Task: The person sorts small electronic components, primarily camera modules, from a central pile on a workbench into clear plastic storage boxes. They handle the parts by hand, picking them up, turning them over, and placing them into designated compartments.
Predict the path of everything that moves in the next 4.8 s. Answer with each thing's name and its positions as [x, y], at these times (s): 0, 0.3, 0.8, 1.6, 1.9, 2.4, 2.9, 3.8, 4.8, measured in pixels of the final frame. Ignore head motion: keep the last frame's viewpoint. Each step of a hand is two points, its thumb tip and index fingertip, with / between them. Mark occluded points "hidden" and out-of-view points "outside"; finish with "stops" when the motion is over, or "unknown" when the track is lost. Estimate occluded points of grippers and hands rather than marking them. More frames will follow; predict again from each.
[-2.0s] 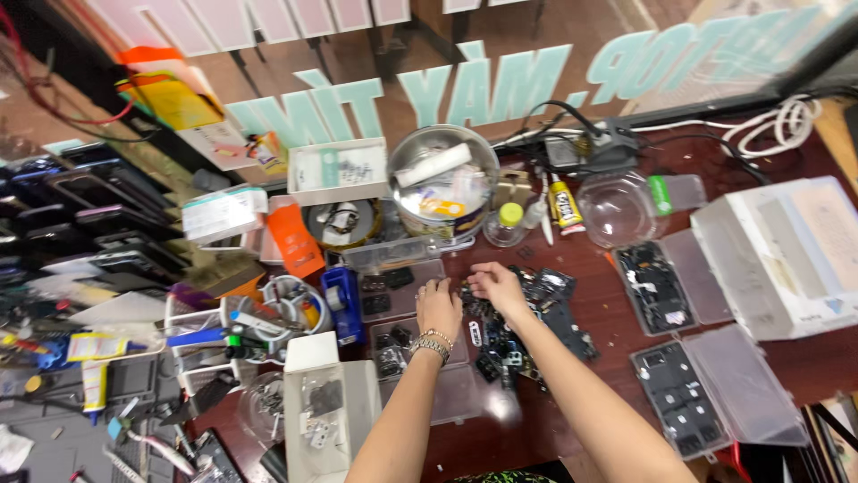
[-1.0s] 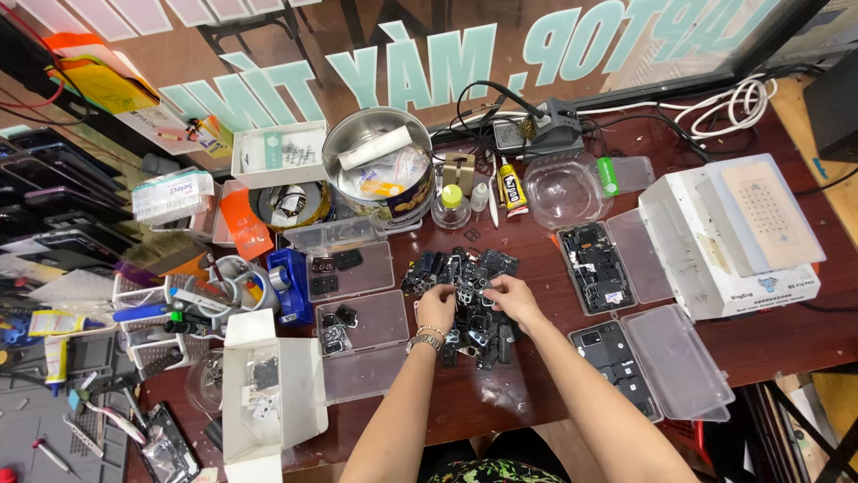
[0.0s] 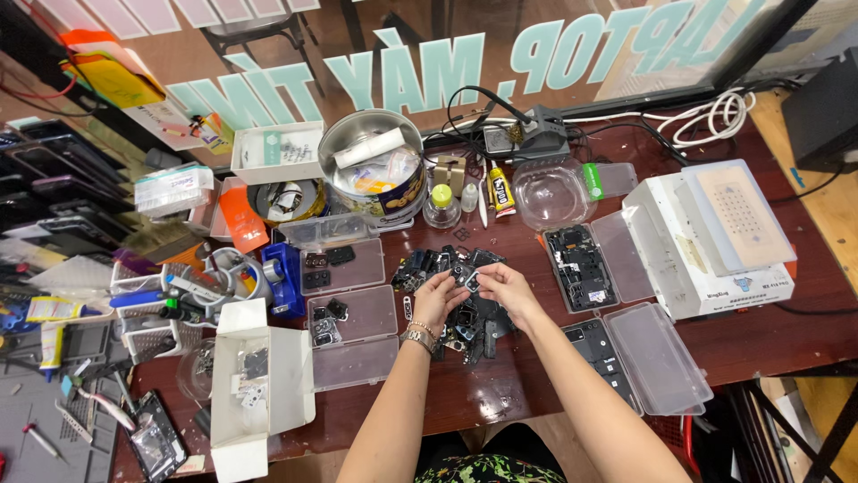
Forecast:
silver-rimmed camera bezel: [473, 282] [439, 287] [350, 320] [346, 330] stops
white three-hole camera cover: hidden hidden hidden hidden hidden [450, 287] [441, 290] [437, 291] [353, 299]
black camera lens cover: hidden hidden hidden hidden hidden hidden [419, 292] [412, 287] [327, 289]
left hand: [450, 278]/[456, 272] [441, 296]/[440, 285] [316, 326]/[313, 318] [382, 293]/[384, 289] [406, 295]/[410, 290] [435, 290]/[438, 282] [425, 299]/[427, 293] [421, 295]/[415, 293] [319, 294]/[316, 283]
right hand: [481, 277]/[477, 273] [448, 289]/[445, 276] [355, 310]/[356, 302] [429, 277]/[431, 269] [437, 315]/[431, 292] [459, 288]/[458, 282] [451, 287]/[446, 284] [449, 292]/[445, 288] [364, 296]/[362, 289]

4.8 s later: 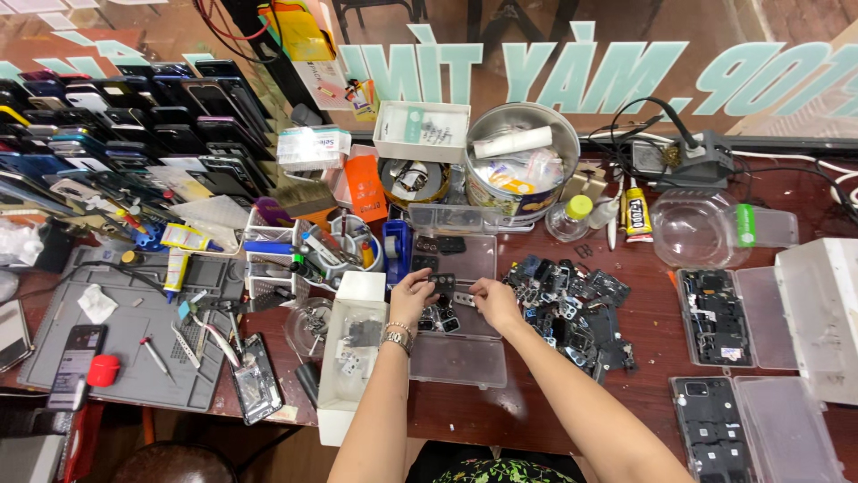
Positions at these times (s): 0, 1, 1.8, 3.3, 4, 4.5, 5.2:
black camera lens cover: [442, 282] [454, 264] stops
small dark camera bezel: hidden hidden [551, 297] [513, 285] [453, 297] hidden hidden
left hand: [431, 284]/[429, 272] [449, 271]/[453, 261] [551, 300]/[555, 297] [508, 285]/[510, 282] [455, 294]/[459, 290] [518, 286]/[523, 286] [557, 293]/[560, 289]
right hand: [475, 298]/[474, 290] [472, 259]/[476, 251] [584, 306]/[590, 295] [551, 291]/[549, 286] [487, 295]/[487, 288] [565, 292]/[573, 274] [587, 293]/[581, 291]

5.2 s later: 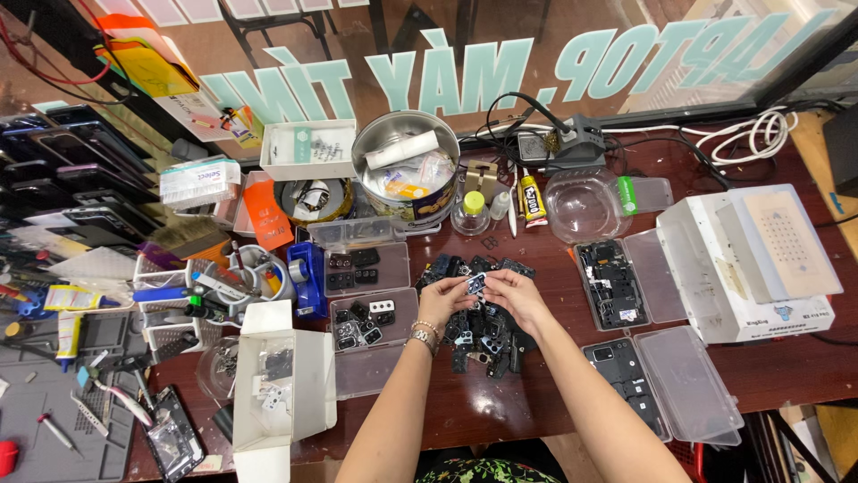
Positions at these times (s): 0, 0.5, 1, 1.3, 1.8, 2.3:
square black camera frame: [476, 283] [472, 285] [455, 289] [413, 296] [376, 319] hidden
small black camera module: hidden [450, 275] [442, 295] [356, 307] [354, 311] hidden
left hand: [464, 284]/[468, 280] [440, 284]/[444, 279] [446, 297]/[446, 292] [393, 301]/[394, 297] [365, 315]/[365, 312] [434, 294]/[439, 293]
right hand: [490, 280]/[486, 278] [483, 281]/[476, 274] [457, 297]/[453, 280] [421, 293]/[421, 287] [382, 321]/[384, 311] [472, 293]/[476, 287]

